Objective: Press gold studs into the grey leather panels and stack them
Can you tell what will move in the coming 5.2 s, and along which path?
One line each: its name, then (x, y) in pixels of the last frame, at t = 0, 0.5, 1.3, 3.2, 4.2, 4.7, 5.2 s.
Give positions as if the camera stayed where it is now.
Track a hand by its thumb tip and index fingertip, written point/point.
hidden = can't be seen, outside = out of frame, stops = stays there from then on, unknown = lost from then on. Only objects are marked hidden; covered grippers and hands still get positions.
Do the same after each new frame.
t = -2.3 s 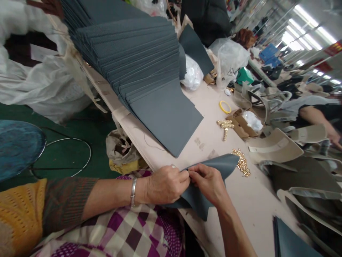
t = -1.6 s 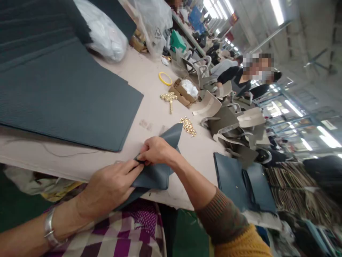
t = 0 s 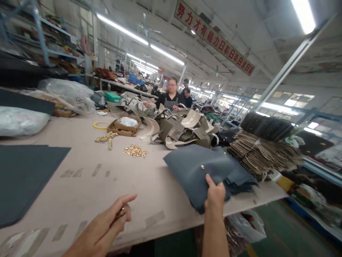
grey leather panel: (197, 171) (187, 171) stops
grey leather panel: (27, 178) (27, 178) (27, 178) (88, 199) (85, 208) (89, 203) (92, 198)
handful of gold studs: (122, 212) (77, 206) hidden hidden hidden hidden hidden
left hand: (127, 211)/(137, 195) (76, 211)/(84, 176) (3, 240)/outside outside/(49, 208) outside/(54, 218) unknown
right hand: (207, 174)/(208, 175) (143, 191)/(150, 182) outside/(7, 233) unknown

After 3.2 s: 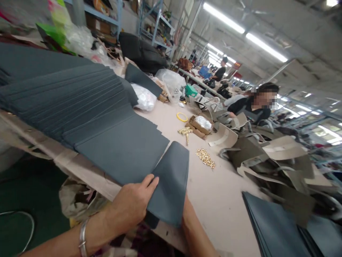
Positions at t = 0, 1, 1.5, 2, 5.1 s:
grey leather panel: (170, 182) (166, 187) (169, 185) (172, 183) (297, 250)
left hand: (137, 200)/(157, 179) (131, 206)/(154, 184) unknown

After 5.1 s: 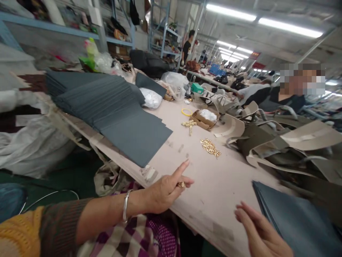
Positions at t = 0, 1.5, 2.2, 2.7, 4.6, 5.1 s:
grey leather panel: (136, 134) (136, 134) (137, 137) (139, 155) hidden hidden
handful of gold studs: (182, 185) (158, 167) (114, 157) (110, 165) hidden hidden
left hand: (184, 188)/(189, 161) (157, 169)/(157, 170) (124, 155)/(124, 156) (125, 159)/(129, 164) unknown
right hand: (226, 209)/(228, 201) (157, 166)/(159, 167) (142, 141)/(142, 143) (142, 158)/(145, 162) (210, 150)/(206, 152) (207, 149)/(203, 153)

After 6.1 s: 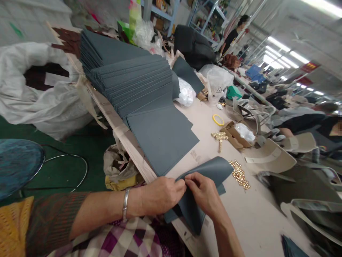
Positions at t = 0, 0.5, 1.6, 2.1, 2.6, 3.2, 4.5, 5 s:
grey leather panel: (200, 189) (196, 198) (261, 247) outside stops
grey leather panel: (162, 136) (162, 136) (162, 136) (162, 136) (162, 136) (166, 145) (179, 174) (197, 192)
gold stud: (184, 179) hidden outside hidden hidden hidden hidden hidden
left hand: (179, 196)/(183, 193) (170, 188)/(186, 191) outside outside/(228, 228) (182, 206)/(192, 177) (139, 160)/(139, 156) (169, 177)/(176, 167) (165, 191)/(186, 181)
right hand: (189, 180)/(185, 182) (187, 179)/(184, 180) outside outside (189, 208)/(185, 205) (167, 152)/(164, 155) (178, 166)/(180, 167) (240, 187)/(236, 183)

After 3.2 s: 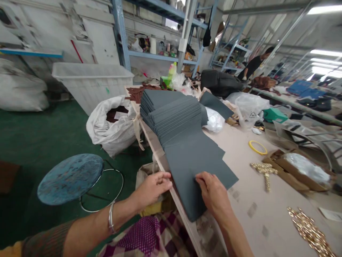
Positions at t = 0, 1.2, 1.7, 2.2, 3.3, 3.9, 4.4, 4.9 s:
grey leather panel: (198, 171) (213, 208) (239, 242) (237, 238) (248, 248) (245, 243) (247, 226) (245, 237)
gold stud: hidden hidden hidden hidden (233, 221) (221, 217) hidden hidden
left hand: (174, 183)/(173, 179) (203, 208)/(209, 198) (199, 226)/(223, 221) (193, 228)/(221, 222) (208, 240)/(224, 238) (211, 241)/(221, 238) (211, 245)/(223, 240) (208, 238)/(225, 237)
right hand: (199, 179)/(196, 182) (212, 197)/(214, 199) (318, 256)/(308, 246) outside/(316, 250) (234, 220)/(233, 224) (226, 220)/(221, 222) (228, 225)/(222, 225) (226, 221)/(226, 221)

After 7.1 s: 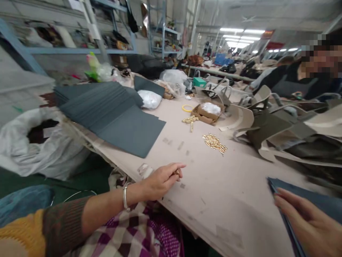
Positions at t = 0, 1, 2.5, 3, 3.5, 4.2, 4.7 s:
grey leather panel: (133, 131) (133, 131) (146, 150) (147, 153) (170, 162) (172, 161) (171, 158)
gold stud: hidden hidden hidden hidden hidden (221, 152) (155, 160)
left hand: (178, 176)/(186, 167) (138, 161)/(141, 140) (125, 154)/(124, 159) (129, 151)/(136, 155) (142, 174)/(159, 161) (145, 177)/(159, 163) (147, 176)/(154, 166)
right hand: (280, 201)/(280, 194) (142, 157)/(145, 157) (131, 149)/(137, 152) (135, 148)/(141, 149) (176, 154)/(176, 151) (221, 153)/(223, 157) (156, 158)/(157, 162)

